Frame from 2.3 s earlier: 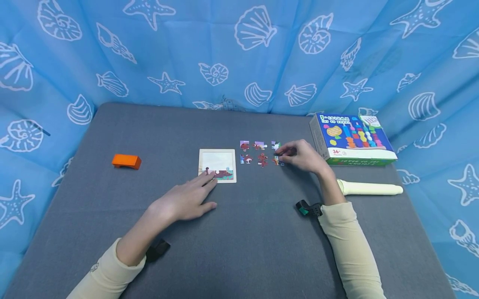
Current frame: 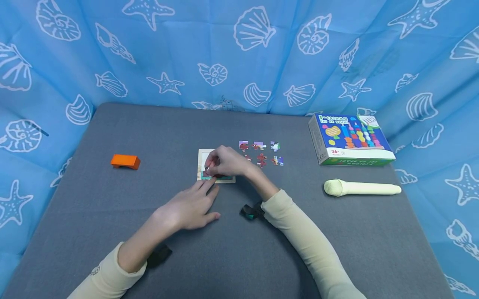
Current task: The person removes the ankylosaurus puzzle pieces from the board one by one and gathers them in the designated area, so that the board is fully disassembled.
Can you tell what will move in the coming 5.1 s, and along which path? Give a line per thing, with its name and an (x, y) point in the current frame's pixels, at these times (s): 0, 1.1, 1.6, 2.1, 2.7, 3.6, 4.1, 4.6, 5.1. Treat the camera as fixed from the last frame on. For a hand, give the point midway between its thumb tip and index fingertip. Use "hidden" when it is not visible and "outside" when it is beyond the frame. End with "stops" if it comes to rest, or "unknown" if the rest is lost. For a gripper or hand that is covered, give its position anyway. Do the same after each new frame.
teal corner puzzle piece with a small red patch: (207, 175) (228, 172) (245, 175) (246, 177) stops
red and teal edge puzzle piece: (217, 175) (217, 175) (217, 175) (217, 175) (217, 175) (216, 175) (216, 176) (217, 175) (241, 175)
right hand: (211, 171) (236, 165) (253, 170) (252, 173) (251, 171) (224, 172) (220, 174) (223, 172) (248, 172)

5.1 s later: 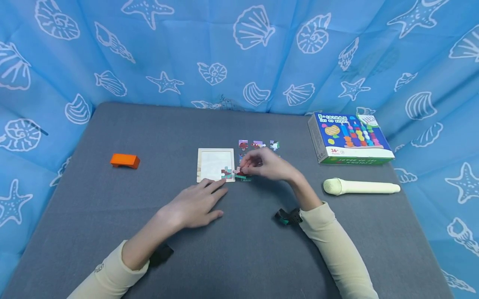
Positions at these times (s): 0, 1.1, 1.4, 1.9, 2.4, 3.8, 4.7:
red and teal edge puzzle piece: (240, 174) (263, 177) stops
teal and dark red corner puzzle piece: (227, 174) (227, 174) (227, 174) (227, 174) (227, 173) (240, 173) (276, 175)
right hand: (248, 171) (270, 172) (266, 171) (251, 171) (236, 170) (246, 168) (282, 170)

